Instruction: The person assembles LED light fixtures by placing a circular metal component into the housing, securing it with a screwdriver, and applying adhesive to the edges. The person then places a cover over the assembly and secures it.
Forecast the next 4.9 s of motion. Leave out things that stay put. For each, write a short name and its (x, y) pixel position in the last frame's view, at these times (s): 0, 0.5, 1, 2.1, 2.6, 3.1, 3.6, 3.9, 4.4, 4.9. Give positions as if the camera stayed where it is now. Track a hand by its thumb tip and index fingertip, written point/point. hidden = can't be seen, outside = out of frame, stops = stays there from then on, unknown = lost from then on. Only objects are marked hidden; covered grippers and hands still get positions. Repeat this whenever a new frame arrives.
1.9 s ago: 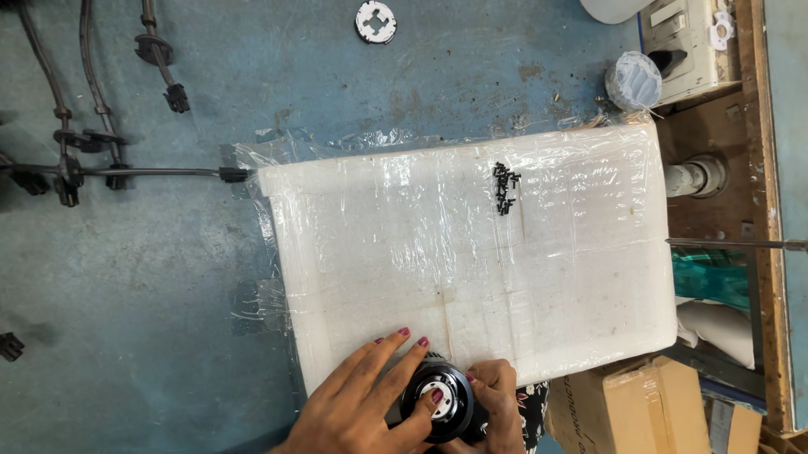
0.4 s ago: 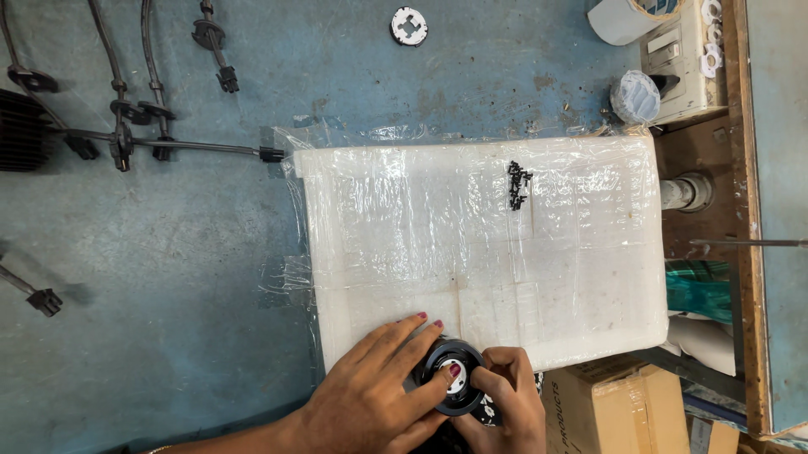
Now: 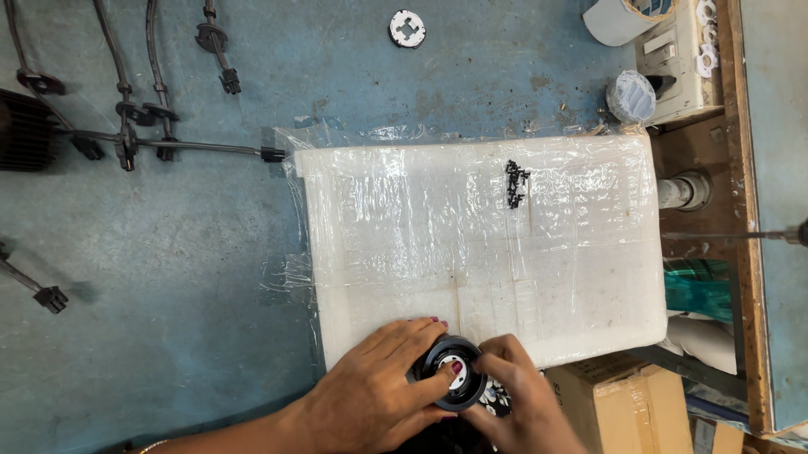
black round LED light housing: (451, 373) (449, 366) (445, 369) (438, 376) (438, 370) (434, 365) (416, 338) (405, 312) (404, 284) (406, 275)
small black screw: hidden hidden hidden hidden hidden hidden hidden (485, 178) (580, 155) (620, 164)
left hand: (448, 424)/(453, 373) (442, 413)/(444, 367) (441, 416)/(444, 378) (449, 414)/(440, 369) (445, 413)/(442, 371) (440, 409)/(430, 373) (417, 381)/(417, 339) (409, 349)/(410, 313) (411, 312)/(412, 282) (412, 305)/(414, 274)
right hand: (452, 404)/(471, 358) (461, 398)/(446, 353) (455, 405)/(449, 360) (454, 404)/(444, 354) (449, 396)/(466, 349) (480, 356)/(472, 329) (503, 191)/(501, 170) (486, 181)/(493, 176) (581, 163)/(575, 154) (608, 164)/(611, 168)

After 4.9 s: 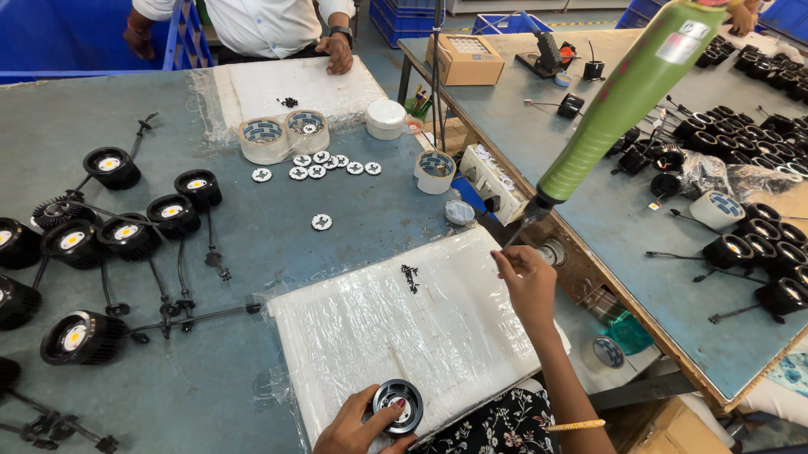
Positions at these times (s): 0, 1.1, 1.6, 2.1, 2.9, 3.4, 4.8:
black round LED light housing: (395, 407) (409, 416) (416, 415) (415, 417) (414, 415) (390, 382) (389, 377)
green electric screwdriver: (621, 107) (587, 177) (479, 267) (462, 259) (493, 253) (556, 201) (610, 199)
small black screw: (501, 251) (478, 318) (414, 403) hidden hidden hidden hidden
left hand: (411, 437)/(401, 404) outside/(413, 416) outside/(427, 415) outside/(427, 417) outside/(424, 415) (408, 406)/(396, 379) (438, 304)/(432, 301)
right hand: (493, 254)/(500, 256) (668, 160)/(568, 173) (671, 251)/(506, 285) (628, 256)/(485, 294) (656, 253)/(513, 276) (605, 219)/(519, 212) (656, 200)/(548, 203)

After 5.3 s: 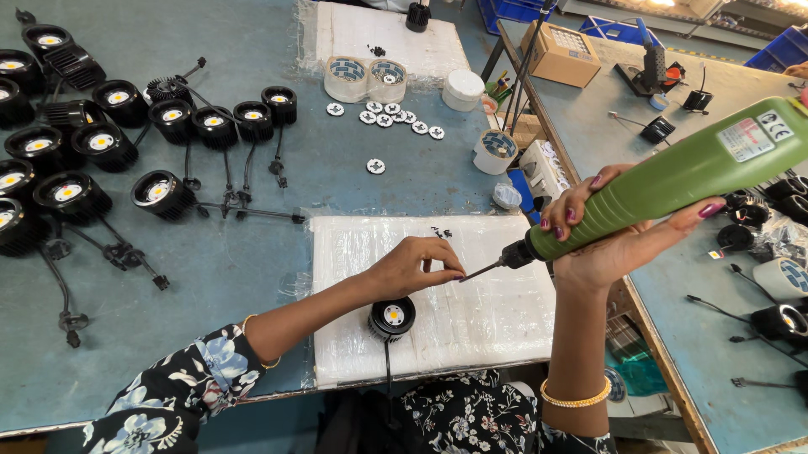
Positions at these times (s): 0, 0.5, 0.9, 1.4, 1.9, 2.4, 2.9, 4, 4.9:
black round LED light housing: (393, 317) (393, 317) (393, 317) (393, 317) (393, 329) (400, 339) (404, 349) stops
green electric screwdriver: (656, 189) (655, 193) (653, 189) (666, 219) (661, 257) (646, 309) (598, 325) (647, 211) (647, 211)
small black screw: (461, 279) (449, 280) (449, 281) (451, 321) (460, 343) (436, 363) hidden hidden hidden
left hand: (460, 280)/(459, 278) (449, 284)/(445, 280) (450, 288)/(444, 286) (376, 349)/(418, 266) (390, 367)/(402, 304) (385, 378)/(402, 342) (399, 392)/(414, 358) (408, 395)/(423, 362) (407, 394)/(416, 364)
right hand: (727, 227)/(596, 201) (727, 234)/(606, 202) (736, 227)/(604, 200) (754, 254)/(621, 238) (763, 287)/(636, 255) (759, 322)/(632, 293) (653, 327)/(620, 272) (629, 327)/(671, 282) (419, 396)/(429, 354)

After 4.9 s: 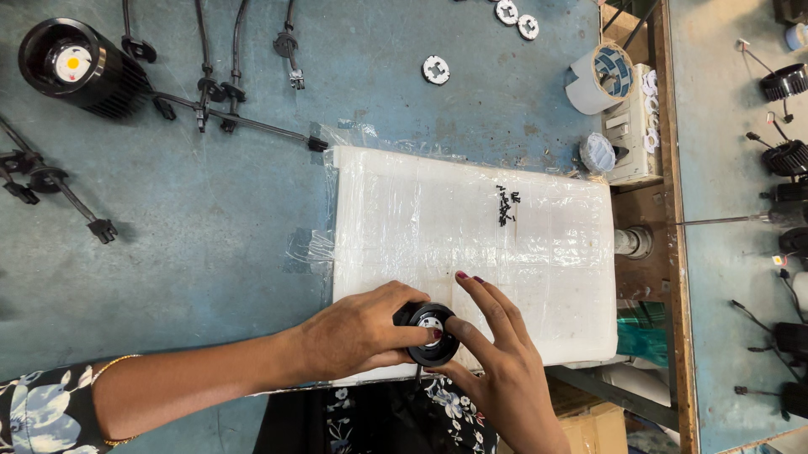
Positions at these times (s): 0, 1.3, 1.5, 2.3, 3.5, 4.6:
black round LED light housing: (428, 334) (427, 328) (434, 326) (443, 326) (440, 325) (419, 308)
green electric screwdriver: (776, 218) (776, 218) (778, 245) (631, 408) (680, 357) outside
left hand: (416, 366)/(433, 339) (408, 366)/(424, 341) (415, 363)/(432, 338) (428, 362)/(441, 339) (428, 363)/(441, 336) (404, 269)/(412, 271)
right hand: (428, 368)/(447, 325) outside outside (781, 403)/(753, 378) outside/(786, 361) (803, 193)/(704, 140)

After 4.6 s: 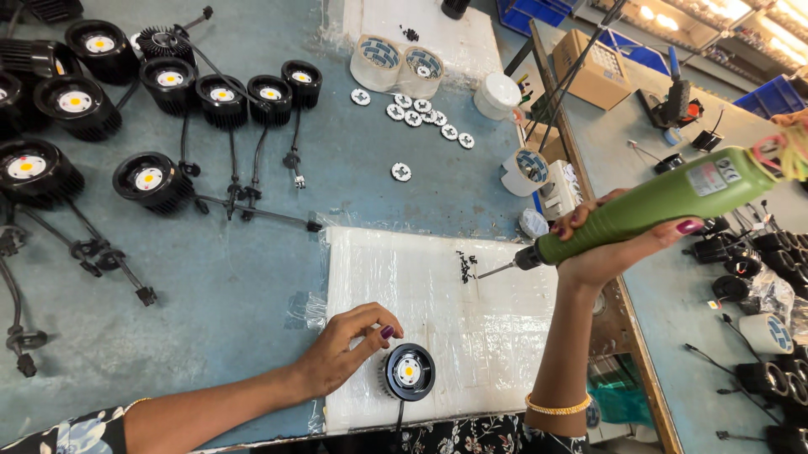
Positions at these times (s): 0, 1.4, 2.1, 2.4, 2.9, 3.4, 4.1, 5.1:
black round LED light housing: (407, 372) (416, 379) stops
green electric screwdriver: (656, 204) (641, 319) (636, 302) (633, 304) (634, 320) (637, 323) (624, 323) (612, 317)
left hand: (389, 333)/(398, 338) (412, 429)/(422, 343) (415, 428)/(427, 356) (415, 425)/(429, 367) (415, 424)/(429, 366) (415, 426)/(431, 363) (414, 425)/(425, 382) (411, 419)/(421, 385)
right hand: (682, 237)/(609, 207) (784, 361)/(629, 308) (745, 348)/(613, 305) (749, 351)/(618, 302) (762, 378)/(619, 316) (765, 383)/(624, 318) (760, 395)/(604, 303) (536, 296)/(553, 291)

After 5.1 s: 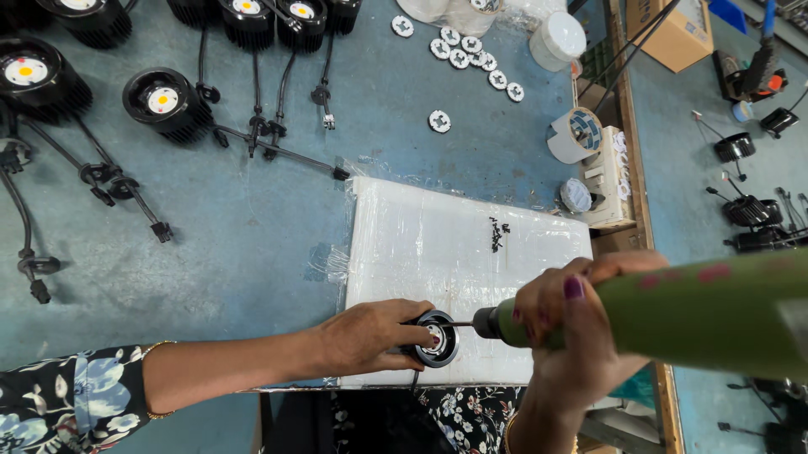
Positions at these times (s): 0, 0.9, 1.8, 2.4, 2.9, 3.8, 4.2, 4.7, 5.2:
black round LED light housing: (432, 338) (431, 337) (438, 351) (437, 342) (439, 344) (439, 345) (439, 347) (429, 331) (397, 257)
green electric screwdriver: (663, 313) (662, 365) (646, 418) (648, 385) (643, 377) (636, 367) (631, 380) (649, 325) (733, 279)
left hand: (417, 375)/(431, 344) (423, 373)/(434, 302) (434, 381)/(442, 321) (428, 379)/(449, 310) (428, 380)/(450, 312) (431, 383)/(451, 313) (432, 381)/(452, 323) (421, 366)/(443, 312) (398, 251)/(413, 242)
right hand: (580, 279)/(600, 276) (659, 339)/(663, 317) (665, 396)/(645, 381) (656, 365)/(676, 339) (656, 357)/(661, 335) (652, 349)/(640, 336) (610, 341)/(617, 324) (571, 288)/(585, 288) (716, 296)/(783, 288)

